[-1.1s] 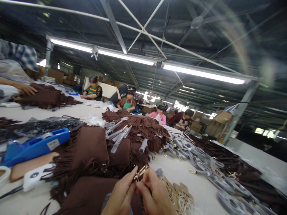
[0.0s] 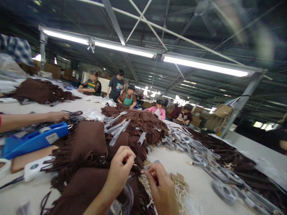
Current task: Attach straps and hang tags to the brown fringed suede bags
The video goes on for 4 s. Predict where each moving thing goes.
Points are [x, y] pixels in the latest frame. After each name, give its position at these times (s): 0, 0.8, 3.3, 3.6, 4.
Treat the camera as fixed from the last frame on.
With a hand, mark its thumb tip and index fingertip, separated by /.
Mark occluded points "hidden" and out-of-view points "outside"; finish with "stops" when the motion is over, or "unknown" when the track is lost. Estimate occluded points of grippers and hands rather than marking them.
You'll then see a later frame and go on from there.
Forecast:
brown fringed suede bag: [92, 192] [103, 202] [101, 189] stops
plastic-wrapped coiled strap: [122, 200] outside outside outside outside
left hand: [134, 157]/[135, 164] [85, 212]/outside [120, 197]/[127, 202] [121, 200]/[131, 203] [125, 206]/[133, 202]
right hand: [147, 171]/[148, 177] [176, 181]/[170, 176] [122, 203]/[118, 212] [130, 202]/[130, 203] [132, 203]/[130, 204]

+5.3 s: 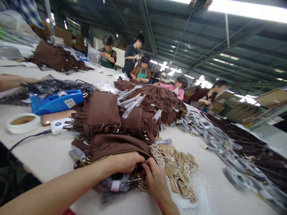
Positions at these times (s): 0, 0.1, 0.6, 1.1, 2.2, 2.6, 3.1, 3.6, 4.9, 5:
brown fringed suede bag: [117, 153] [118, 153] [117, 153] [115, 153] [114, 152] [114, 152] [113, 153] [115, 153] [118, 157] [119, 159]
plastic-wrapped coiled strap: [116, 183] [116, 183] [116, 183] [116, 183] [120, 184] [120, 184] [113, 178] [114, 179] [109, 172] [110, 174]
left hand: [136, 167]/[142, 171] [137, 166]/[142, 170] [136, 160]/[144, 162] [135, 160]/[139, 164] [145, 161]/[146, 153] [143, 160]/[144, 157] [138, 163]/[145, 159] [137, 164]/[143, 165] [104, 157]/[105, 164] [99, 160]/[100, 162]
right hand: [145, 163]/[144, 170] [145, 163]/[144, 170] [143, 166]/[140, 171] [141, 163]/[138, 168] [148, 157]/[145, 161] [149, 157]/[146, 160] [145, 160]/[143, 165] [147, 165]/[143, 171] [107, 203]/[108, 182] [115, 205]/[110, 191]

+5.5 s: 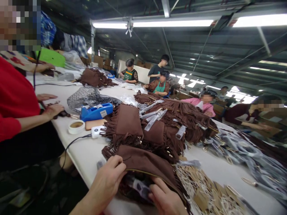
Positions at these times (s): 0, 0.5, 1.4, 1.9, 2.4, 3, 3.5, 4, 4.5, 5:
brown fringed suede bag: [146, 170] [142, 163] [141, 164] [140, 164] [140, 166] [139, 167] [141, 173] [140, 171] [137, 170] [141, 177]
plastic-wrapped coiled strap: [138, 186] [148, 184] [166, 181] [172, 192] [177, 203] outside outside outside outside hidden
left hand: [124, 170]/[126, 176] [126, 179]/[136, 175] [151, 170]/[159, 171] [155, 187]/[168, 183] unknown
right hand: [148, 194]/[147, 197] [143, 165]/[138, 162] [180, 177]/[179, 185] [180, 170]/[183, 182] [178, 172]/[184, 187] [190, 208]/[179, 191] unknown

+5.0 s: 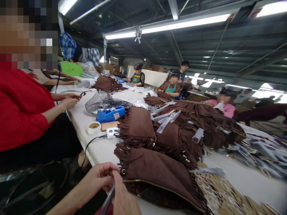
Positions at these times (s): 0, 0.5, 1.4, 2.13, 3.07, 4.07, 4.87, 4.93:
brown fringed suede bag: [157, 178] [156, 176] [151, 164] [152, 166] [149, 165] stops
plastic-wrapped coiled strap: hidden hidden [196, 214] outside outside stops
kraft hang tag with string: hidden hidden hidden hidden hidden outside [276, 187] [281, 187]
left hand: [118, 180]/[119, 174] [120, 174]/[122, 165] [118, 157]/[118, 156] [153, 179]/[164, 181] [167, 202]/[183, 188] [167, 175]/[169, 161] [164, 174]/[168, 162] [164, 173]/[168, 162]
right hand: [112, 204]/[115, 170] [121, 187]/[118, 172] [198, 198]/[193, 199] outside unknown

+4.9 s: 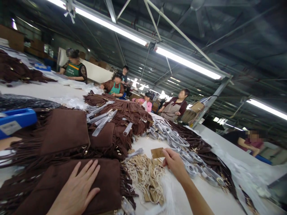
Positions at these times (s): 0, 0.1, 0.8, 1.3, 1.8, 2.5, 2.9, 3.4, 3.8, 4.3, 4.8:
brown fringed suede bag: [74, 188] [74, 188] [74, 188] [74, 188] [78, 195] [73, 191] [73, 191] [72, 190] [71, 190] [69, 190] [67, 191]
plastic-wrapped coiled strap: [127, 208] [127, 208] [127, 208] [127, 208] [127, 208] [127, 208] outside [135, 210] [136, 207] [146, 195] [144, 192]
kraft hang tag with string: [157, 153] [159, 152] [144, 172] [134, 184] [121, 201] [146, 212] [141, 208] [142, 200] [132, 199] [130, 192] [129, 189]
left hand: [95, 186]/[101, 168] [95, 185]/[101, 169] [111, 188]/[110, 197] [106, 186]/[105, 192] [21, 198]/[30, 198] outside/[122, 208] [124, 203]/[129, 205] [129, 194]/[130, 197] [127, 187]/[129, 192] [124, 185]/[127, 185] [122, 184]/[126, 183]
right hand: [161, 150]/[162, 159] [162, 149]/[161, 155] [148, 165]/[148, 169] [104, 191]/[101, 195] [115, 188]/[114, 198] [145, 200]/[145, 211] [141, 200]/[141, 212] outside [133, 202]/[131, 212] [132, 192]/[130, 202] [130, 187]/[128, 198]

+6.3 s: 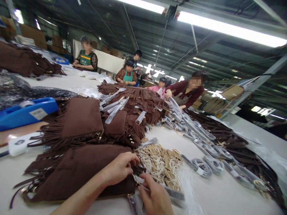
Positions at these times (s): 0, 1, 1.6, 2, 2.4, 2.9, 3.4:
plastic-wrapped coiled strap: [157, 192] [149, 190] [149, 190] [149, 190] [149, 190] [149, 190] hidden
kraft hang tag with string: [140, 184] [137, 171] [139, 171] [140, 174] [143, 173] [138, 168] [138, 170]
left hand: [130, 173]/[140, 166] [134, 168]/[136, 162] [136, 165]/[134, 165] [135, 161]/[133, 161] [135, 160]/[132, 159] [132, 166]/[136, 159] [138, 167]/[141, 155]
right hand: [141, 186]/[137, 179] [135, 166]/[134, 165] [138, 164]/[139, 165] [142, 175]/[137, 171] [154, 171]/[147, 166] [142, 175]/[137, 183] [141, 179]/[136, 185]

